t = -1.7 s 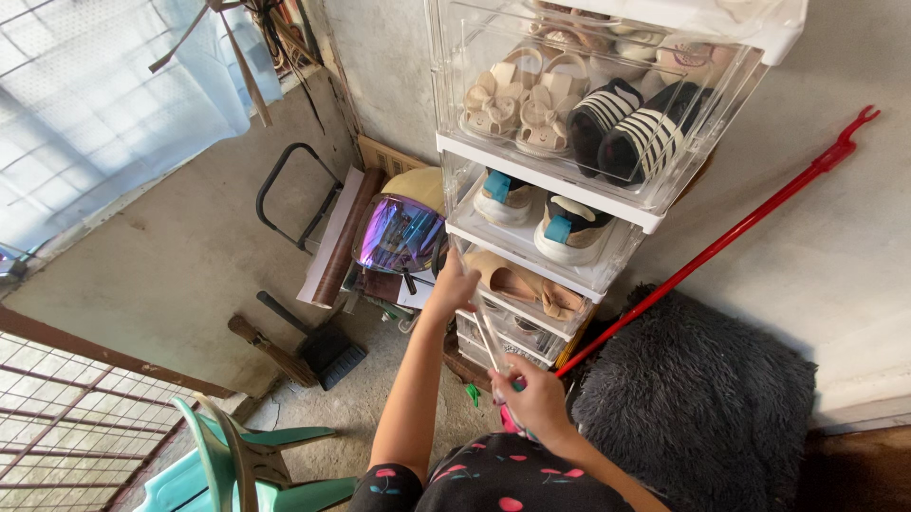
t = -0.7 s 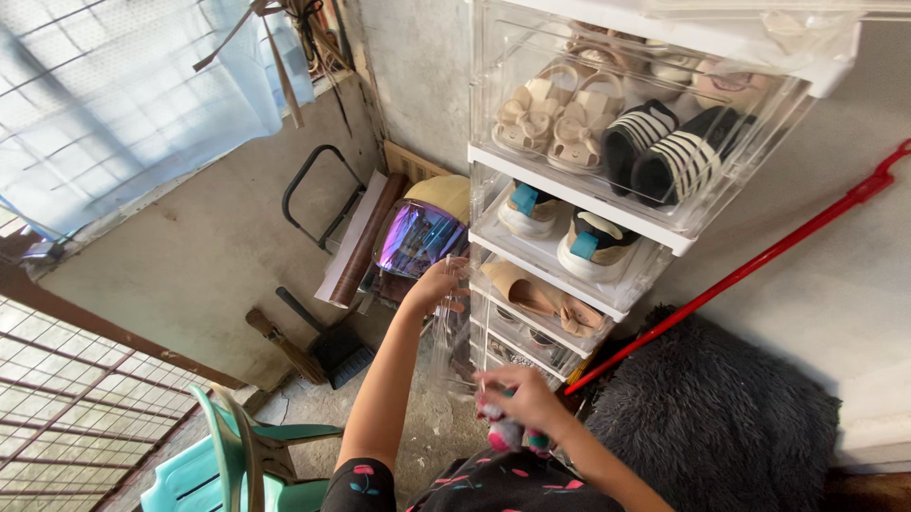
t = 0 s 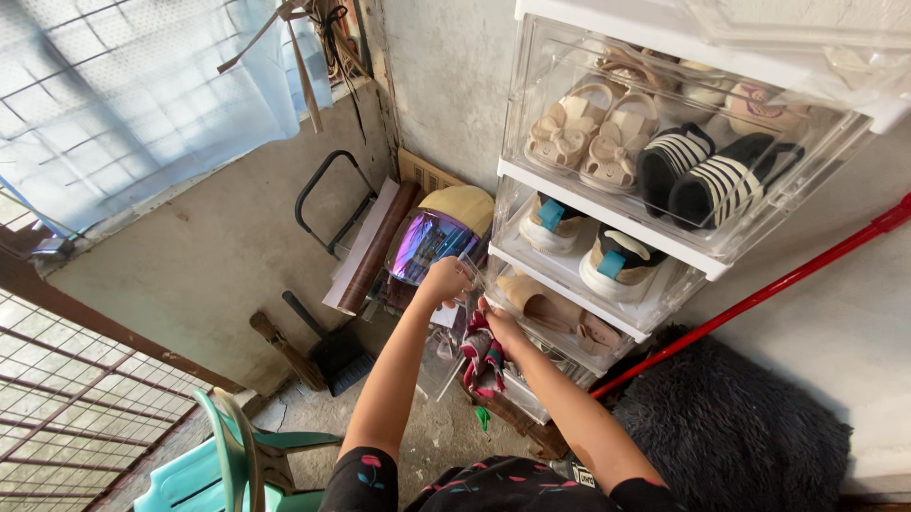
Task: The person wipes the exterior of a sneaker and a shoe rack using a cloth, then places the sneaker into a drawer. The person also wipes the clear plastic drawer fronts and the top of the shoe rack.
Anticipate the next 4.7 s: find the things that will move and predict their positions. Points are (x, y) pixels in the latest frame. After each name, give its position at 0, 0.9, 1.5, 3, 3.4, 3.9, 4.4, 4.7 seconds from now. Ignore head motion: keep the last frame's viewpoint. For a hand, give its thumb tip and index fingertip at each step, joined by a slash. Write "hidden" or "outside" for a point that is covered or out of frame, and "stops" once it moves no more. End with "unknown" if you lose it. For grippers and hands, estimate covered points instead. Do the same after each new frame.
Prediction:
clear plastic door panel: (450, 336) (433, 308) (434, 293) (363, 313) (351, 336) (319, 330) (349, 328) (362, 331)
pink, grey and green cloth: (483, 356) (467, 341) (463, 322) (474, 315) (462, 311) (487, 331) (469, 364) (472, 387)
left hand: (466, 285)/(468, 277) (468, 258)/(466, 258) (479, 249)/(479, 246) (447, 343)/(448, 323) (432, 373)/(437, 362) (244, 387)/(232, 381) (272, 378)/(262, 372) (284, 375)/(275, 367)
right hand: (482, 293)/(472, 317) (475, 284)/(460, 303) (463, 272)/(447, 278) (455, 256)/(454, 257) (471, 237)/(465, 248) (492, 273)/(484, 279) (460, 311)/(451, 307) (451, 386)/(464, 295)

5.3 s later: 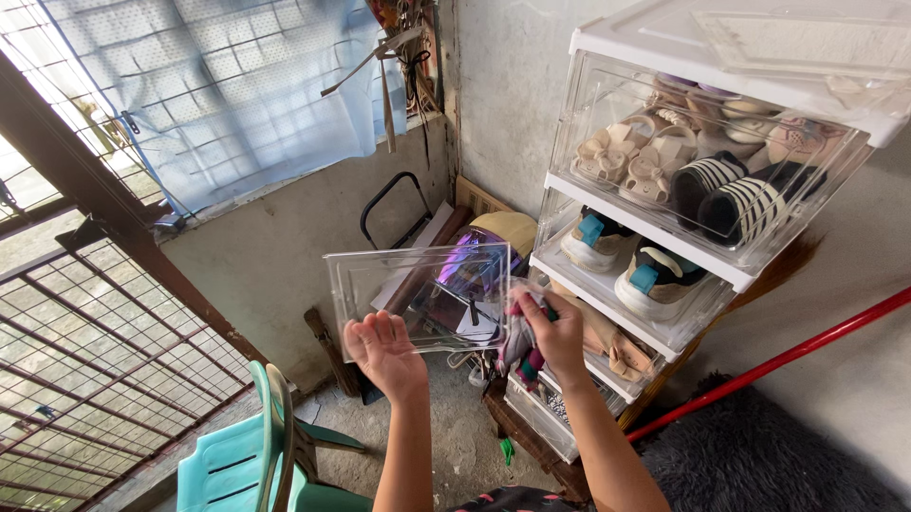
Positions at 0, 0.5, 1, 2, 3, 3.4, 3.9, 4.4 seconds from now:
clear plastic door panel: (420, 299) (511, 298) (506, 334) (506, 306) (509, 315) (503, 314) (473, 263) (581, 58)
pink, grey and green cloth: (524, 344) (573, 355) (621, 361) (607, 376) outside (906, 192) (899, 242) (897, 132)
left hand: (357, 331)/(357, 323) (500, 336)/(437, 265) (521, 336)/(522, 326) (540, 352)/(557, 345) (538, 347)/(552, 351) (534, 339)/(549, 339) (512, 279)/(522, 289) (625, 102)/(638, 108)
right hand: (518, 297)/(514, 290) (550, 317)/(543, 302) (598, 358)/(594, 291) (601, 337)/(600, 334) outside (807, 152)/(860, 112) outside (873, 168)/(853, 91)

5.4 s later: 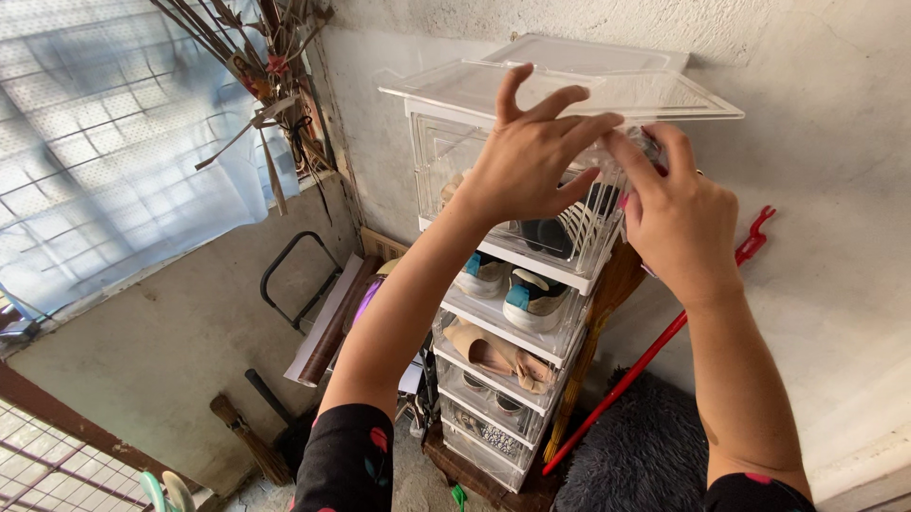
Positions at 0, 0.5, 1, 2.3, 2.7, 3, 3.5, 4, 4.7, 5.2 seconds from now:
pink, grey and green cloth: (641, 178) (741, 305) (611, 381) (571, 467) (556, 466) (537, 464) (530, 475) (520, 479) (497, 475) (495, 470)
left hand: (597, 172)/(617, 119) (602, 166)/(602, 123) (543, 228)/(526, 183) (475, 373)/(481, 383) (476, 375)/(477, 385) (476, 373)/(479, 385) (475, 373)/(477, 384) (458, 375)/(465, 378) (442, 342)/(457, 349) (438, 355)/(443, 350)
right hand: (636, 190)/(612, 134) (734, 280)/(819, 212) (591, 360)/(588, 329) (551, 436)/(550, 426) (543, 418)/(551, 399) (533, 418)/(540, 410) (523, 428)/(528, 422) (499, 433)/(498, 432) (475, 435)/(473, 430) (483, 428)/(481, 423)

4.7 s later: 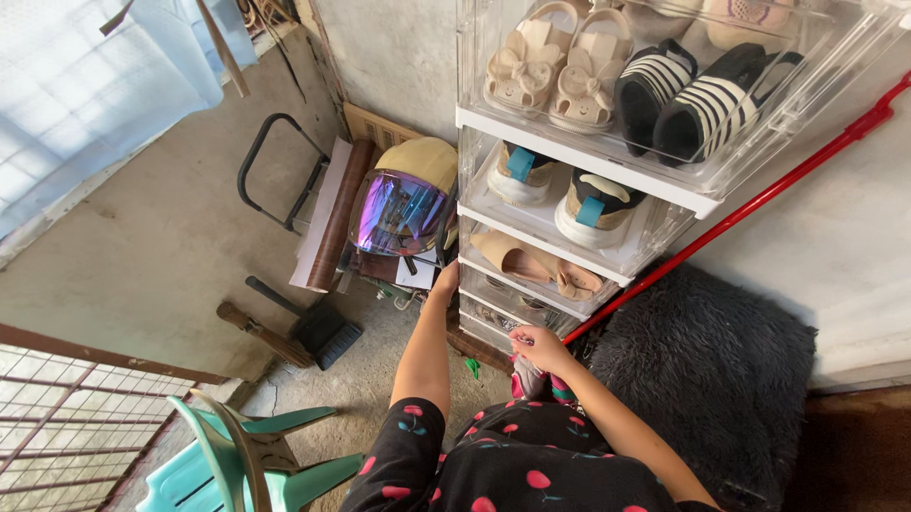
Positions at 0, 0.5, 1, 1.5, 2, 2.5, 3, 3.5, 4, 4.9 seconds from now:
pink, grey and green cloth: (535, 378) (533, 374) (544, 374) (537, 380) (584, 396) (591, 399) (586, 392) (601, 398) (599, 405) (595, 403)
clear plastic door panel: (520, 304) (520, 304) (520, 304) (516, 307) (502, 326) (520, 311) (520, 309) (511, 303) stops
left hand: (465, 247)/(481, 251) (463, 261)/(466, 253) (493, 271)/(509, 286) (507, 286)/(506, 294) (487, 319)/(490, 340) (506, 294)/(511, 294) (513, 291)/(516, 292) (509, 305)/(506, 303) (500, 309)/(499, 312) (499, 308)/(500, 310)
right hand: (510, 343)/(507, 336) (518, 335)/(514, 328) (542, 325)/(537, 328) (532, 332)/(527, 336) (562, 350)/(572, 354) (567, 354)/(574, 356) (569, 348)/(573, 350) (589, 354)/(591, 352) (587, 363)/(590, 362) (575, 364)/(578, 357)

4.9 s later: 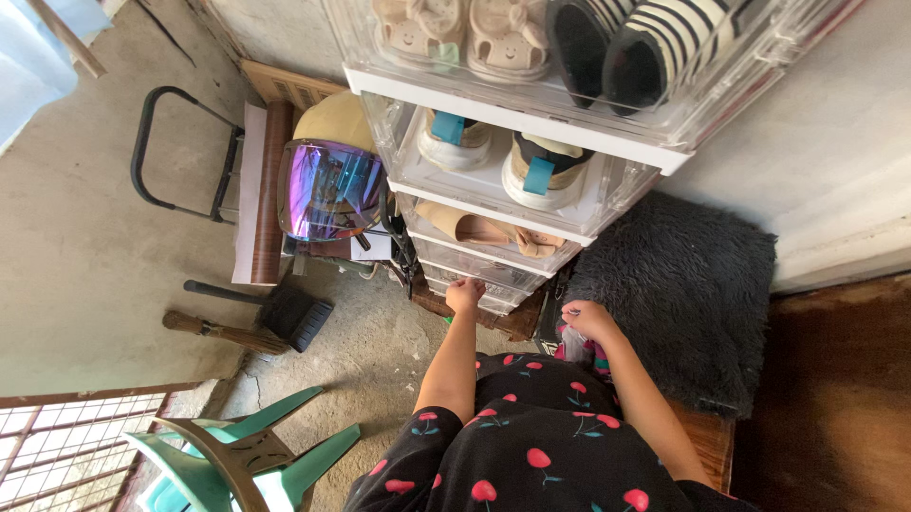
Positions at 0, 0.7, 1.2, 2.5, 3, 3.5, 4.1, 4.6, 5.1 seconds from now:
pink, grey and green cloth: (581, 348) (566, 343) (558, 350) (564, 351) (571, 348) (588, 333) (606, 285) (583, 301) (582, 324)
beige pointed flat shoe: (468, 226) (468, 226) (468, 226) (468, 226) (468, 226) (468, 226) (468, 226) (468, 226) (473, 207)
left hand: (471, 269)/(472, 271) (471, 269)/(467, 272) (475, 269)/(478, 269) (489, 266)/(489, 264) (520, 273)/(502, 263) (518, 269)/(506, 262) (456, 236)/(451, 232) (499, 196)/(497, 190) (515, 199)/(510, 192)
right hand: (557, 314)/(558, 306) (541, 314)/(541, 305) (534, 321)/(534, 312) (543, 320)/(542, 308) (555, 313)/(554, 298) (566, 321)/(574, 308) (613, 240)/(613, 230) (600, 288)/(592, 277) (593, 299)/(585, 281)

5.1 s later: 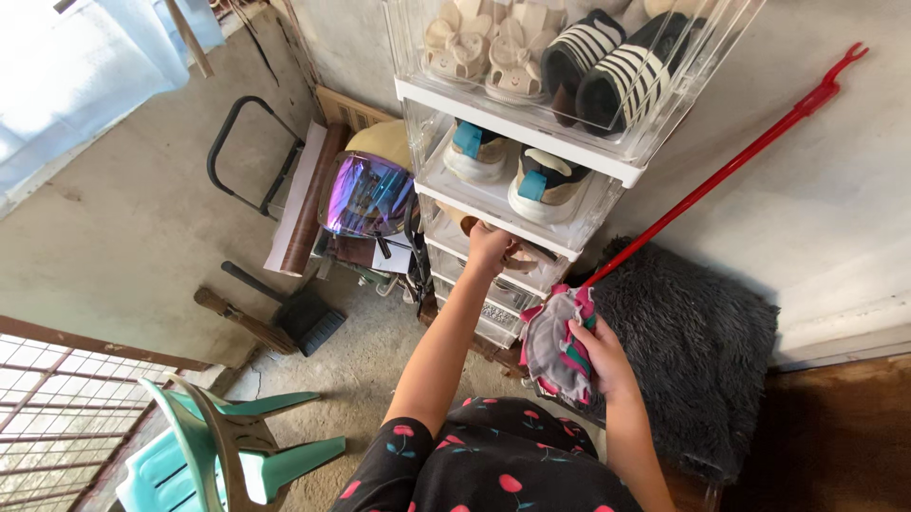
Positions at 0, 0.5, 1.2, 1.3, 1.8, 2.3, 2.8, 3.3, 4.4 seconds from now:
pink, grey and green cloth: (559, 346) (551, 351) (537, 315) (493, 311) (386, 290) (348, 288) (409, 291) (407, 328) (430, 322)
beige pointed flat shoe: (477, 228) (477, 222) (453, 283) (449, 294) (384, 321) (380, 339) (387, 302) (394, 321) (384, 329)
left hand: (516, 226)/(513, 220) (517, 223)/(505, 215) (449, 300)/(454, 254) (440, 307)/(447, 265) (374, 344)/(382, 302) (369, 353)/(377, 301) (378, 324)/(365, 284) (345, 307)/(396, 280) (320, 306)/(381, 279)
right hand: (572, 323)/(568, 307) (553, 346)/(555, 314) (539, 317)/(539, 289) (494, 328)/(486, 296) (415, 289)/(384, 285) (366, 292)/(336, 305) (410, 308)/(403, 277) (425, 349)/(398, 331) (454, 329)/(424, 310)

